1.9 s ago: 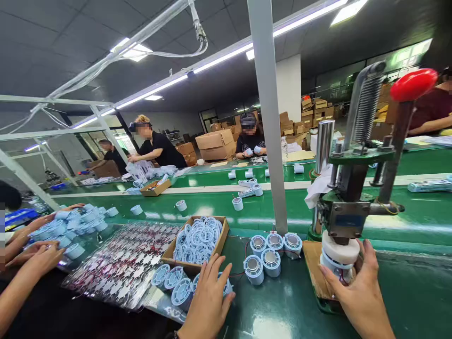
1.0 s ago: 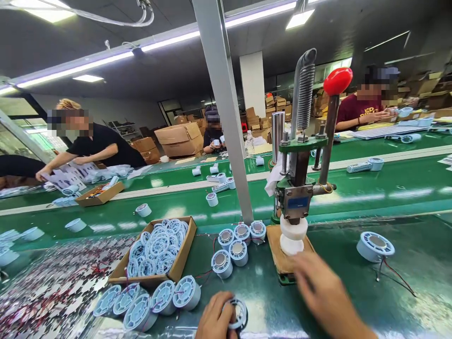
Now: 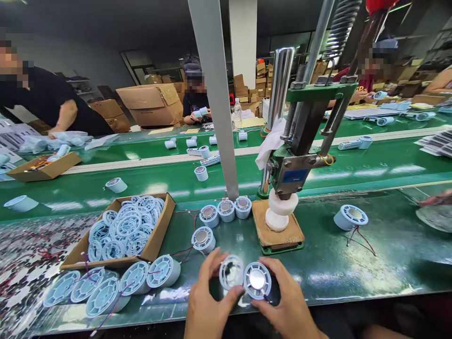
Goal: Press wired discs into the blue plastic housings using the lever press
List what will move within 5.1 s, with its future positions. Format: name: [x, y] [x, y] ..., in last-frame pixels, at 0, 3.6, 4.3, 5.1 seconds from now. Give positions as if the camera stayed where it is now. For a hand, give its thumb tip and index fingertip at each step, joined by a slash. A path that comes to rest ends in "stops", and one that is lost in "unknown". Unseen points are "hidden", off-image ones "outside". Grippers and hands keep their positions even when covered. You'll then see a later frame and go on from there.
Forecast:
blue housing with wired disc: [257, 281] [275, 226] [319, 211] [342, 216]
blue housing with wired disc: [203, 240] [234, 247] [235, 244] [255, 275]
blue plastic ring cover: [231, 273] hidden [319, 207] [346, 212]
blue plastic ring cover: hidden hidden [121, 222] [228, 275]
left hand: [235, 285]/[221, 252] [241, 251]/[223, 235] [133, 229]/[141, 224] [229, 288]/[218, 254]

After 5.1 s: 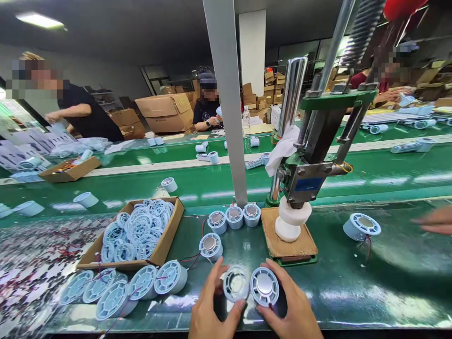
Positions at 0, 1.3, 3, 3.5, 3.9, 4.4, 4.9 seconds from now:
press lever with red knob: [404, 8] hidden hidden [377, 21] [391, 17] stops
blue housing with wired disc: [264, 286] [265, 286] [298, 240] [298, 240] [298, 240] [308, 231] [384, 235]
blue housing with wired disc: [169, 185] [169, 185] [188, 183] [191, 186] [190, 235] [227, 252] [224, 245]
blue plastic ring cover: [236, 283] [267, 278] hidden hidden hidden [309, 228] [388, 231]
left hand: [237, 298]/[226, 261] [265, 299]/[257, 261] [191, 165]/[186, 159] [197, 188]/[195, 181] [203, 219]/[195, 218] [224, 239]/[213, 244] [137, 245]/[144, 242]
right hand: [268, 296]/[265, 261] [268, 298]/[276, 257] unknown

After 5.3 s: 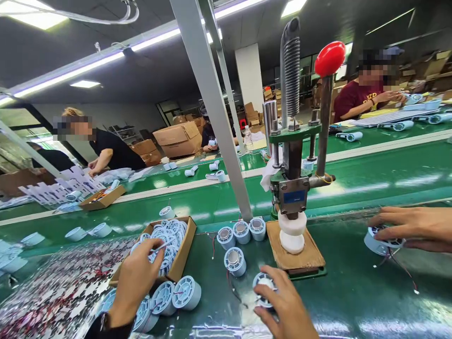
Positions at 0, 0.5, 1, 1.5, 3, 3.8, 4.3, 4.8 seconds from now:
press lever with red knob: [330, 58] [330, 58] [330, 58] [330, 58] [330, 58] [320, 63] [324, 63] [330, 62]
blue housing with wired disc: [264, 288] [311, 300] [313, 303] [285, 304] [285, 302] [291, 233] [291, 240] [291, 240]
blue housing with wired disc: [235, 261] [235, 261] [235, 261] [235, 261] [235, 261] [235, 261] [243, 261] [259, 258]
blue plastic ring cover: [155, 250] [262, 307] [262, 296] [284, 297] [283, 297] hidden hidden hidden
left hand: [168, 253]/[168, 250] [250, 334]/[264, 294] [261, 325]/[257, 274] [281, 318]/[257, 267] [288, 312]/[274, 276] [306, 237]/[292, 215] [243, 267]/[242, 247] [159, 255]/[164, 243]
right hand: [262, 305]/[256, 296] [307, 314]/[298, 298] [312, 314]/[300, 296] [291, 314]/[290, 274] [301, 323]/[279, 276] [340, 24]/[303, 46] unknown

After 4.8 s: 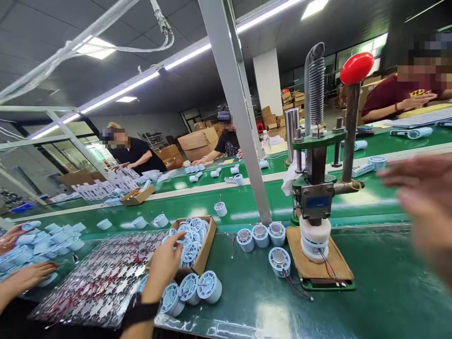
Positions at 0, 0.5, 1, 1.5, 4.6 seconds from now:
blue housing with wired disc: [314, 248] [328, 234] [404, 245] [414, 244] [414, 244]
blue housing with wired disc: [280, 261] [280, 261] [280, 261] [283, 289] [314, 248]
blue plastic ring cover: hidden [330, 232] [407, 240] [417, 239] [417, 239]
blue plastic ring cover: hidden [208, 238] [265, 296] [266, 306] hidden
left hand: [188, 244]/[191, 235] [206, 242]/[211, 240] [258, 303]/[261, 278] [266, 309]/[251, 276] [193, 230]/[193, 229]
right hand: [370, 209]/[381, 174] [319, 231]/[334, 212] [390, 254]/[389, 237] [292, 306]/[277, 271] [308, 238]/[330, 211]

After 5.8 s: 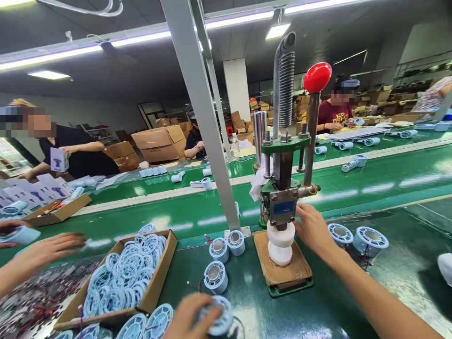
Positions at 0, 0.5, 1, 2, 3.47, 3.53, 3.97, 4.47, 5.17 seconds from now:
press lever with red knob: [318, 77] [318, 77] [318, 77] [318, 77] [322, 71] [322, 72] [320, 78] [317, 86] [317, 86]
blue housing with wired disc: hidden hidden [330, 248] [279, 319] [283, 248] [283, 249] [284, 258] [284, 258] [317, 236]
blue housing with wired disc: [215, 277] [215, 277] [215, 277] [215, 277] [215, 277] [215, 277] [222, 284] [247, 284] [247, 284]
blue plastic ring cover: [218, 315] hidden hidden [246, 311] hidden hidden hidden hidden hidden

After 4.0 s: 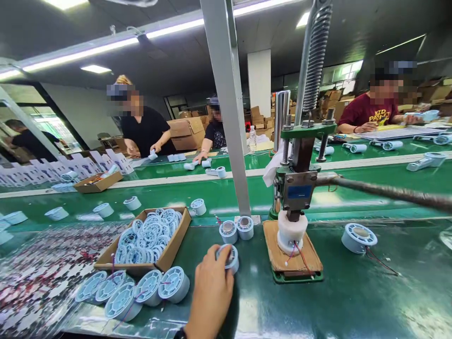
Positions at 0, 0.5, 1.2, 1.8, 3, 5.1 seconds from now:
blue housing with wired disc: [291, 242] [291, 242] [330, 229] [350, 231] [350, 231] hidden
blue housing with wired disc: [227, 258] [251, 260] [251, 260] [256, 278] [267, 297] hidden
blue plastic ring cover: hidden hidden [151, 228] [229, 301] [267, 293] hidden
left hand: [224, 266]/[231, 246] [156, 238]/[171, 230] [157, 227]/[156, 228] [216, 305]/[225, 290] [268, 309]/[261, 272] unknown

